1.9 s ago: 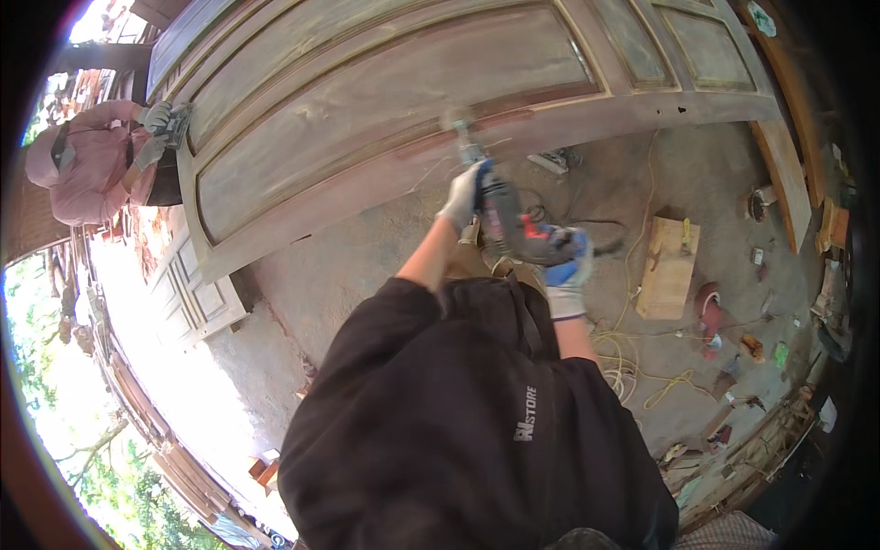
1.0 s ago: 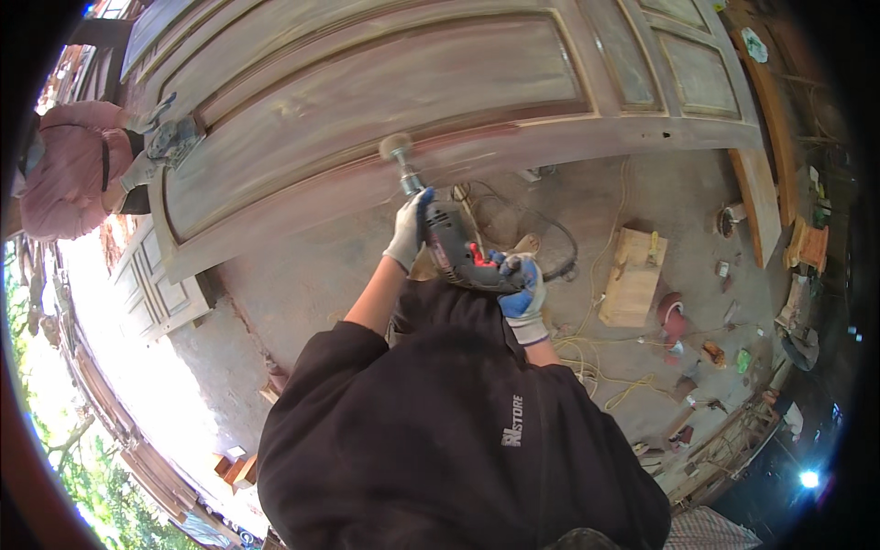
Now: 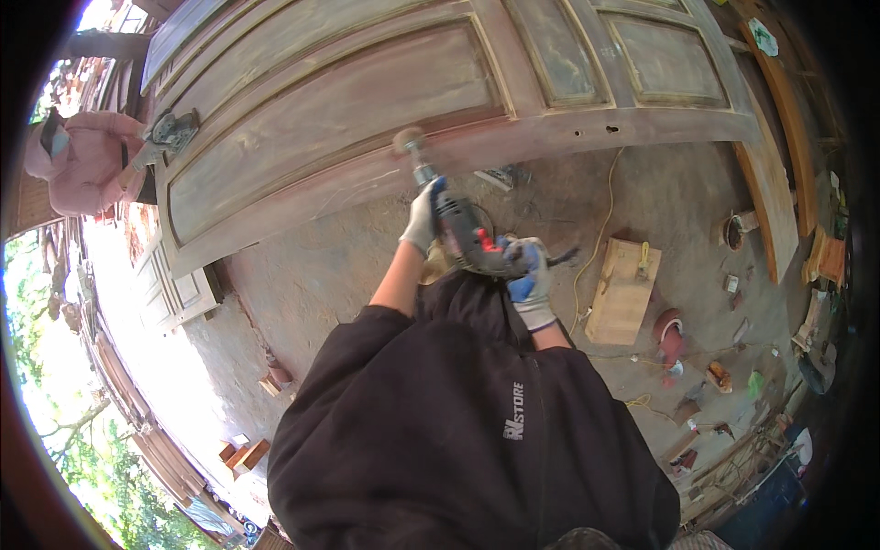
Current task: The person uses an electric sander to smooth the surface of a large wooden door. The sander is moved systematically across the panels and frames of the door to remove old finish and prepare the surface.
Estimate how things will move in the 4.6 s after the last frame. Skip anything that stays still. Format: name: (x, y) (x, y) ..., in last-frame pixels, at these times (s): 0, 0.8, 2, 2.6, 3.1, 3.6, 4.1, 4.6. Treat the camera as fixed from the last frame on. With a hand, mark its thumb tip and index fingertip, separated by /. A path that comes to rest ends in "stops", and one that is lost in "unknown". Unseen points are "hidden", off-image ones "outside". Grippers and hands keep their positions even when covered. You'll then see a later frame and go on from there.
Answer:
gray electric drill with round sanding wheel: (461, 230) (393, 245) (474, 235) (526, 227) (557, 213) (555, 219) (540, 213) (546, 214)
left hand: (438, 179)/(444, 184) (368, 209)/(375, 214) (464, 176)/(474, 184) (512, 175)/(517, 180) (535, 161)/(537, 162) (542, 167)/(543, 171) (523, 163)/(526, 168) (530, 164)/(535, 170)
right hand: (530, 244)/(520, 251) (453, 245)/(449, 250) (544, 266)/(523, 267) (599, 263)/(584, 266) (626, 239)/(612, 242) (629, 250)/(614, 252) (616, 243)/(602, 248) (618, 248)/(603, 252)

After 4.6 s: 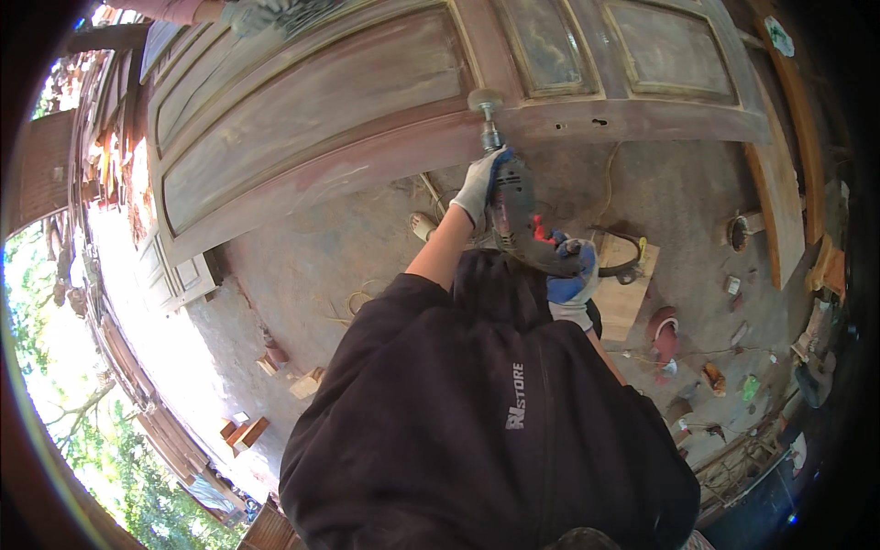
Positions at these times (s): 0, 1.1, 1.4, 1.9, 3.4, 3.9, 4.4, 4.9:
gray electric drill with round sanding wheel: (513, 205) (518, 214) (434, 218) (477, 213) (420, 224) (270, 259) (334, 256) (262, 268)
left hand: (501, 151)/(508, 156) (504, 157)/(508, 159) (407, 172)/(415, 175) (471, 161)/(477, 165) (414, 173)/(426, 177) (264, 221)/(271, 222) (333, 205)/(348, 207) (252, 230)/(261, 229)
right hand: (588, 247)/(572, 249) (589, 254)/(572, 254) (508, 225)/(497, 231) (558, 247)/(543, 253) (492, 260)/(481, 268) (295, 265)/(295, 271) (362, 298)/(357, 303) (286, 272)/(285, 274)

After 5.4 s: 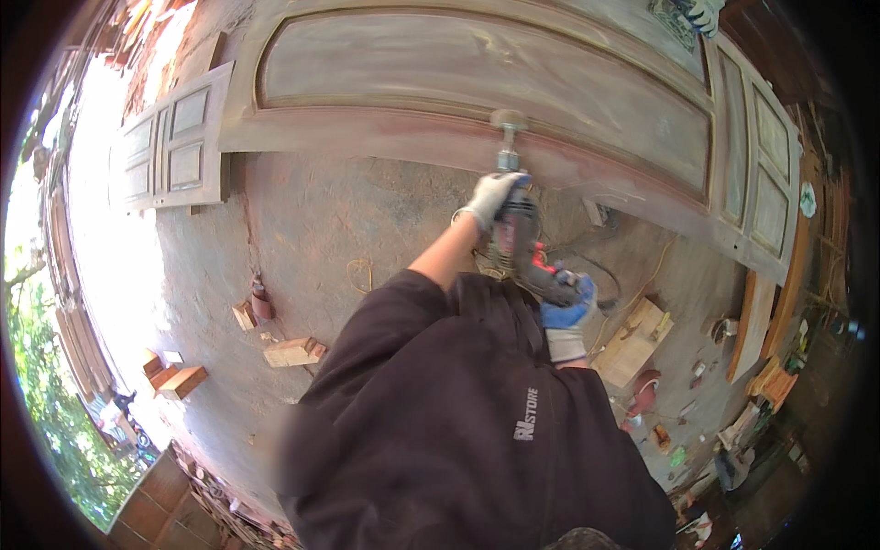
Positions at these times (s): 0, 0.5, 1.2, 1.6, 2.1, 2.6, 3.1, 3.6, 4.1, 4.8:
gray electric drill with round sanding wheel: (518, 231) (494, 234) (548, 244) (458, 227) (373, 222) (335, 208) (357, 207) (250, 200) (251, 209) (249, 201)
left hand: (522, 176)/(520, 181) (483, 173)/(479, 185) (546, 184)/(543, 196) (453, 162)/(455, 175) (380, 159)/(383, 171) (342, 151)/(346, 160) (365, 153)/(370, 165) (266, 146)/(275, 158) (267, 156)/(276, 166) (269, 151)/(274, 159)
right hand: (587, 280)/(580, 281) (548, 235)/(539, 240) (622, 269)/(613, 274) (541, 265)/(530, 270) (437, 264)/(424, 268) (394, 237)/(384, 241) (415, 253)/(400, 256) (278, 237)/(270, 242) (274, 247)/(265, 252) (274, 244)/(263, 249)

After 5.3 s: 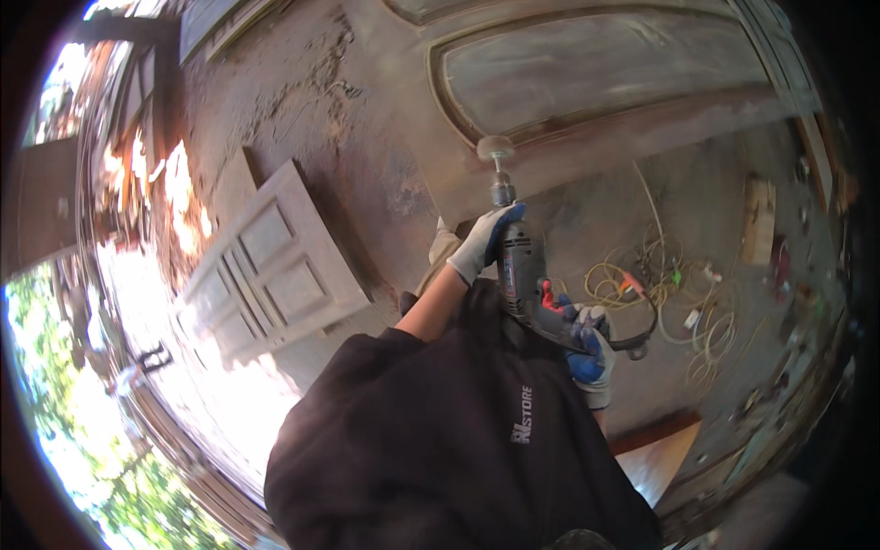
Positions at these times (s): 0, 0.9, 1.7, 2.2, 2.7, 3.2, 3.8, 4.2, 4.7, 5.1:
gray electric drill with round sanding wheel: (520, 269) (401, 314) (393, 356) (383, 228) (390, 221) (393, 214) (372, 205) (402, 229) (395, 222) (381, 213)
left hand: (511, 206)/(520, 209) (431, 260)/(442, 274) (446, 330)/(443, 334) (427, 191)/(427, 196) (445, 190)/(441, 193) (442, 182)/(440, 184) (424, 178)/(423, 178) (456, 205)/(454, 205) (450, 192)/(450, 195) (438, 186)/(437, 192)
right hand: (587, 326)/(587, 327) (417, 408)/(413, 400) (388, 448)/(398, 438) (397, 324)/(388, 315) (394, 311)/(383, 302) (396, 306)/(384, 299) (372, 295)/(359, 286) (398, 325)/(387, 313) (393, 311)/(381, 300) (373, 303)/(363, 292)

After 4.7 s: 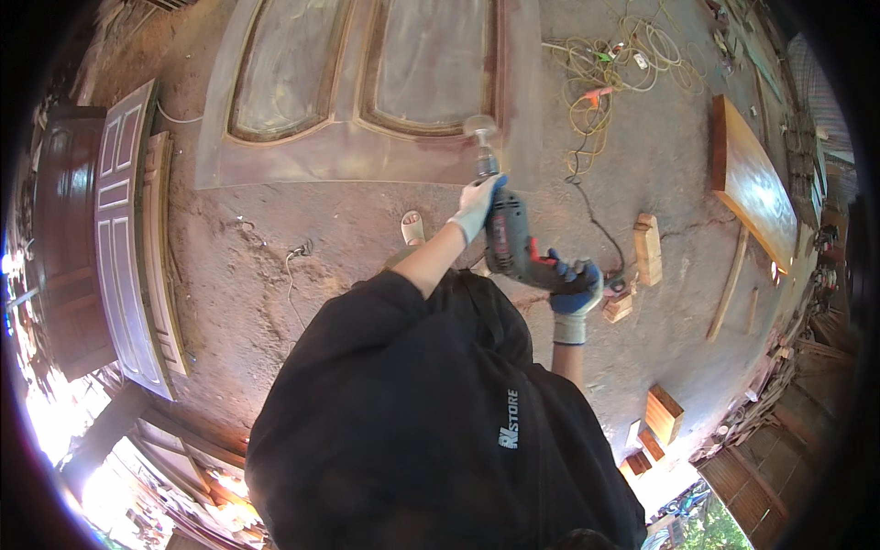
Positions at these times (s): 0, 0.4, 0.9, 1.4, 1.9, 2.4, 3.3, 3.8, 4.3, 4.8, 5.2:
gray electric drill with round sanding wheel: (507, 234) (496, 241) (484, 240) (478, 245) (383, 227) (358, 231) (343, 221) (341, 220) (351, 227) (339, 217) (344, 224)
left hand: (500, 177)/(496, 182) (490, 184)/(490, 190) (479, 180)/(479, 189) (479, 187)/(477, 197) (395, 168)/(394, 179) (373, 173)/(376, 178) (361, 166)/(363, 173) (363, 162)/(363, 171) (371, 169)/(374, 177) (360, 163)/(361, 171) (363, 164)/(366, 174)
right hand: (593, 265)/(581, 271) (582, 278)/(569, 283) (572, 281)/(555, 287) (561, 290)/(549, 294) (454, 273)/(440, 279) (426, 285)/(411, 290) (402, 276)/(386, 281) (398, 271)/(381, 277) (406, 285)/(388, 288) (398, 273)/(380, 276) (402, 274)/(384, 280)

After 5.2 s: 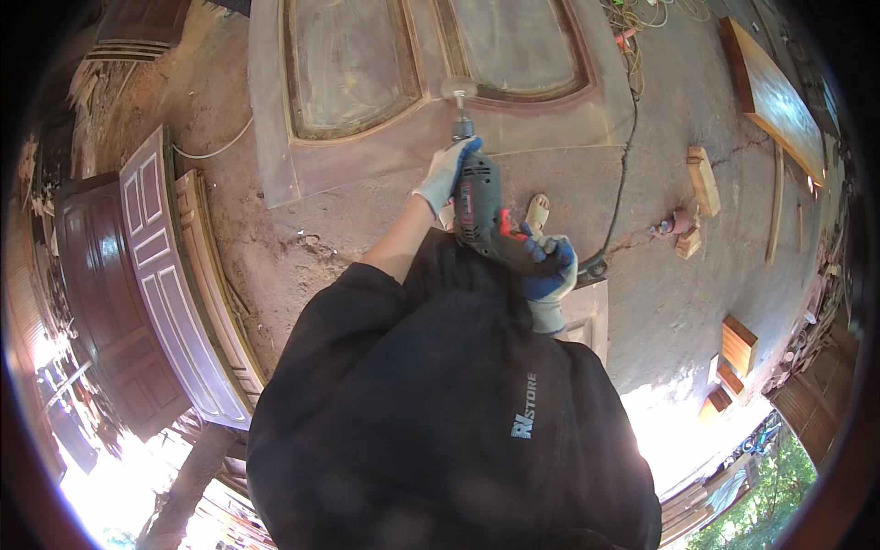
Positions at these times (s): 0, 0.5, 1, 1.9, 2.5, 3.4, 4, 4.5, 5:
gray electric drill with round sanding wheel: (478, 203) (522, 218) (488, 206) (532, 211) (630, 181) (687, 67) (666, 33) outside (515, 6)
left hand: (474, 139)/(475, 149) (522, 156)/(519, 164) (490, 142)/(488, 150) (520, 151)/(518, 160) (603, 126)/(599, 134) (635, 50)/(636, 45) (629, 63)/(626, 61) (515, 16)/(513, 13) (493, 54)/(490, 51)
right hand: (567, 242)/(550, 251) (608, 265)/(593, 274) (575, 250)/(558, 257) (620, 246)/(608, 256) (701, 199)/(694, 208) (744, 49)/(736, 54) outside outside outside

